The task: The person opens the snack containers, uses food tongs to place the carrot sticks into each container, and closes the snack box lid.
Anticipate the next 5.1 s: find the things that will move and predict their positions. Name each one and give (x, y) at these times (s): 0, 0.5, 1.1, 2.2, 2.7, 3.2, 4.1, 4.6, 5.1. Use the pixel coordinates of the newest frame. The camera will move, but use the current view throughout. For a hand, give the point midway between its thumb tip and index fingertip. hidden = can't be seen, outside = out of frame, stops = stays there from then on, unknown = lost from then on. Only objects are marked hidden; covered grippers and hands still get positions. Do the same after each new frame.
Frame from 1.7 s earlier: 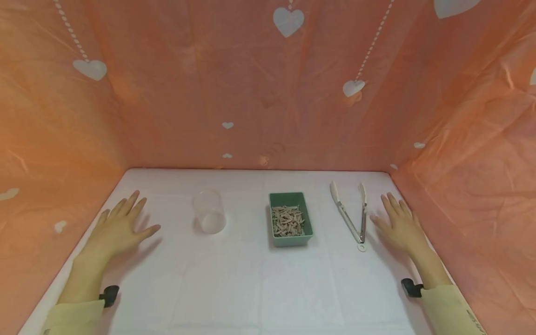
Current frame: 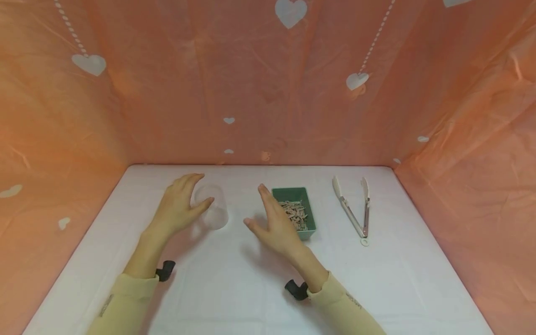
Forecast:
clear plastic jar: (213, 208) (213, 208) (214, 208) (219, 214) stops
left hand: (204, 188) (211, 194) (213, 194) (217, 201) (214, 200) (214, 193) (214, 200) (211, 194) (211, 205)
right hand: (250, 203) (226, 208) (216, 205) (213, 214) (213, 214) (215, 211) (217, 211) stops

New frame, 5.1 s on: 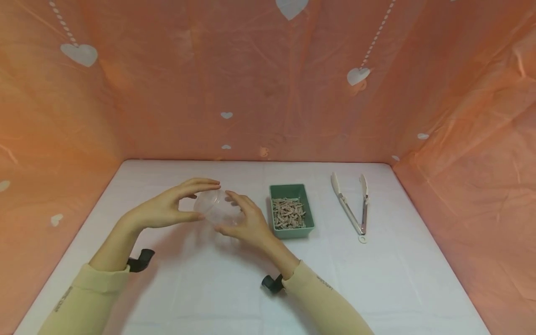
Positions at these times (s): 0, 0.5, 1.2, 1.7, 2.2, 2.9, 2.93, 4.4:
clear plastic jar: (219, 211) (219, 210) (219, 211) (221, 209) (223, 206) (226, 196) (226, 196) (218, 208)
clear round jar lid: (208, 201) (206, 197) (206, 201) (205, 197) (195, 189) (166, 194) (166, 195) (171, 220)
left hand: (208, 202) (210, 195) (208, 204) (209, 197) (202, 185) (174, 189) (173, 191) (172, 223)
right hand: (218, 209) (217, 211) (218, 211) (217, 210) (219, 207) (223, 198) (222, 198) (216, 209)

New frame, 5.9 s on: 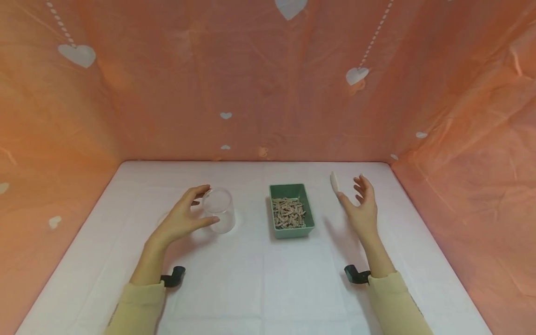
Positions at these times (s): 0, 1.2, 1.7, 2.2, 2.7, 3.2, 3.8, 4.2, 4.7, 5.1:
white-tipped metal food tongs: (348, 201) (355, 206) (359, 204) (361, 201) (365, 193) (349, 188) (327, 197) (317, 202) stops
right hand: (346, 184) (355, 207) (361, 206) (362, 204) (363, 196) (353, 192) (334, 199) (325, 201) (321, 204) (321, 205)

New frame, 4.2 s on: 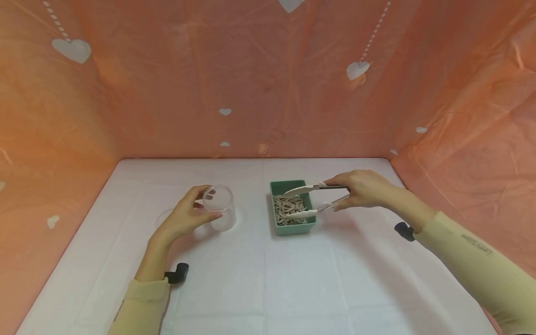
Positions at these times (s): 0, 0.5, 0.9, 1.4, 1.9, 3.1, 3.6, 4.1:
white-tipped metal food tongs: (319, 197) (317, 199) (316, 199) (316, 199) (317, 199) (323, 194) (323, 188) (312, 182)
bunch of pale brown snack sticks: hidden hidden hidden (287, 205) (287, 204) (287, 197) (286, 190) (276, 184)
right hand: (326, 197) (322, 200) (323, 201) (324, 200) (325, 201) (332, 197) (331, 191) (322, 185)

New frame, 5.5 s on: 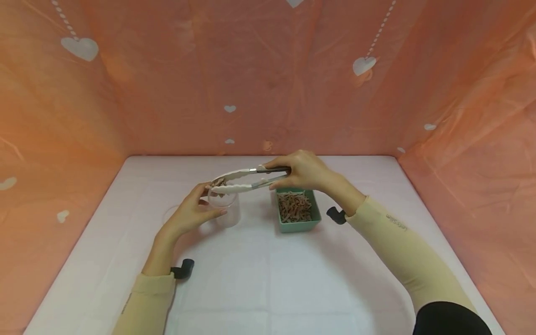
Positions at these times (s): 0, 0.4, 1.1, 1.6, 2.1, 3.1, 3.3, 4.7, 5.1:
white-tipped metal food tongs: (254, 178) (253, 182) (254, 183) (296, 175) (321, 191) (315, 197) (314, 197) (316, 195) (321, 191)
bunch of pale brown snack sticks: (218, 184) (219, 189) (227, 217) stops
right hand: (264, 180) (263, 184) (266, 185) (305, 179) (329, 193) (320, 198) (320, 196) (326, 197) (330, 193)

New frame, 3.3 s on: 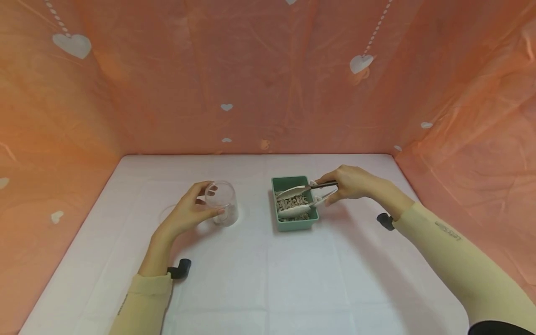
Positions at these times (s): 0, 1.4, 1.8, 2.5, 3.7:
white-tipped metal food tongs: (312, 195) (314, 194) (318, 190) (322, 187) (324, 177)
bunch of pale brown snack sticks: hidden (284, 199) (283, 193) (286, 193) (286, 183)
right hand: (317, 194) (323, 195) (327, 192) (331, 189) (334, 180)

